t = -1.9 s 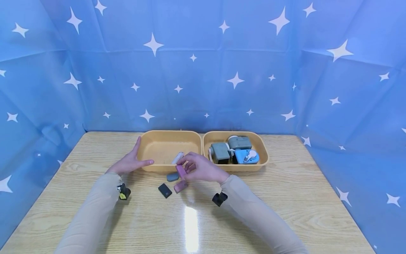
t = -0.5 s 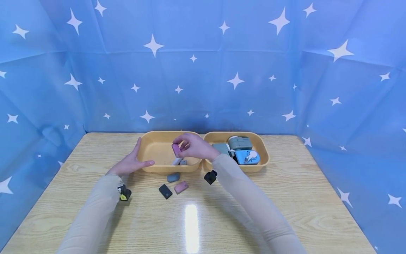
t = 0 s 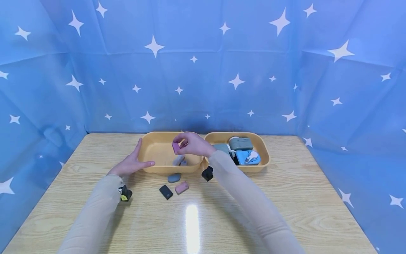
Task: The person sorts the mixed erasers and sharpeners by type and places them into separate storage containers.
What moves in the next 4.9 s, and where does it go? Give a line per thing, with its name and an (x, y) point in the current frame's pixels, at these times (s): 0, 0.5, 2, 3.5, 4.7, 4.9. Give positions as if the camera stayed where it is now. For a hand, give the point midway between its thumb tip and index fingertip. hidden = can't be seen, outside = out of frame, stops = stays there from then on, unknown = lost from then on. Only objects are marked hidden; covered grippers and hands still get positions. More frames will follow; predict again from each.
purple rectangular eraser: (176, 148) (171, 148) (166, 162) stops
right hand: (178, 149) (173, 148) (176, 156) (178, 172) (183, 190) (183, 192)

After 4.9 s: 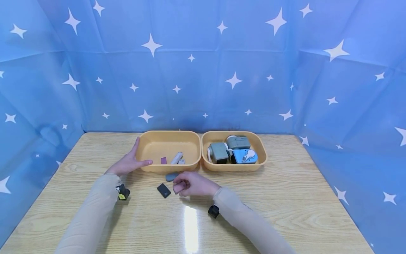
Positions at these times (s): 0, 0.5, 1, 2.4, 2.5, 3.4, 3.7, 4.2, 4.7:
dusty pink eraser: (180, 187) (180, 189) (179, 191) (179, 181) (178, 181) (175, 171) (173, 167) (174, 160) (177, 157)
right hand: (181, 190) (181, 191) (181, 193) (180, 182) (180, 182) (176, 171) (175, 168) (175, 161) (179, 157)

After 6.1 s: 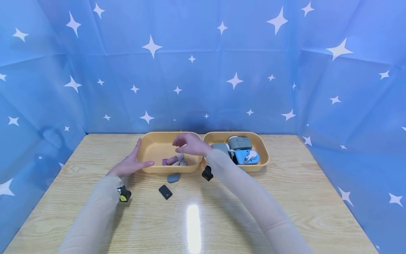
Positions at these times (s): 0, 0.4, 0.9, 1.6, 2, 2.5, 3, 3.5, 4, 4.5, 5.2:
right hand: (179, 148) (179, 156) (175, 165) (175, 175) (174, 180) (174, 186) (171, 190) (169, 193) (167, 195) (168, 198) (167, 200)

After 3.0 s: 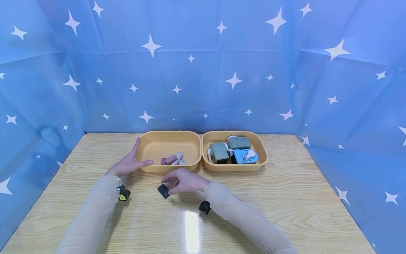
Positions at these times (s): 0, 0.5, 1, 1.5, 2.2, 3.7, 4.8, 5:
black rectangular eraser: (164, 190) (164, 190) (165, 193) (165, 193) (165, 195) (169, 187) (171, 180) (171, 179)
right hand: (170, 189) (167, 192) (166, 194) (167, 197) (166, 199) (170, 190) (172, 182) (172, 181)

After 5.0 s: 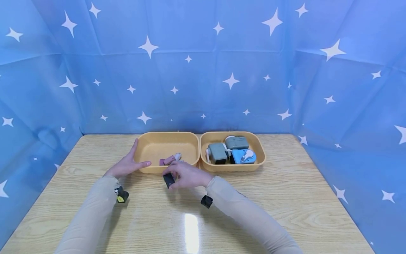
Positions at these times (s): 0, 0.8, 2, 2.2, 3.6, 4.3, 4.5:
black rectangular eraser: (169, 180) (174, 171) (181, 152) (181, 151) hidden (189, 159) (189, 159)
right hand: (171, 182) (174, 173) (183, 155) (183, 153) (178, 163) (174, 178) (175, 179)

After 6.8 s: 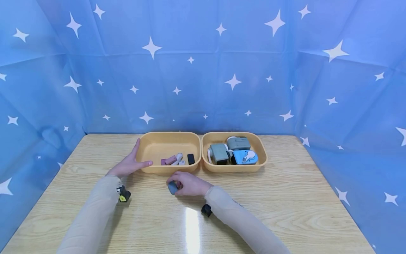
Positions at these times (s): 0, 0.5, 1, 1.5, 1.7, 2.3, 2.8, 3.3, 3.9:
blue-gray oval eraser: (173, 187) (173, 189) (178, 189) (180, 189) (180, 189) (179, 185) (178, 181) (176, 180) (175, 171)
right hand: (175, 189) (175, 192) (180, 191) (183, 191) (182, 191) (181, 187) (180, 183) (179, 181) (176, 171)

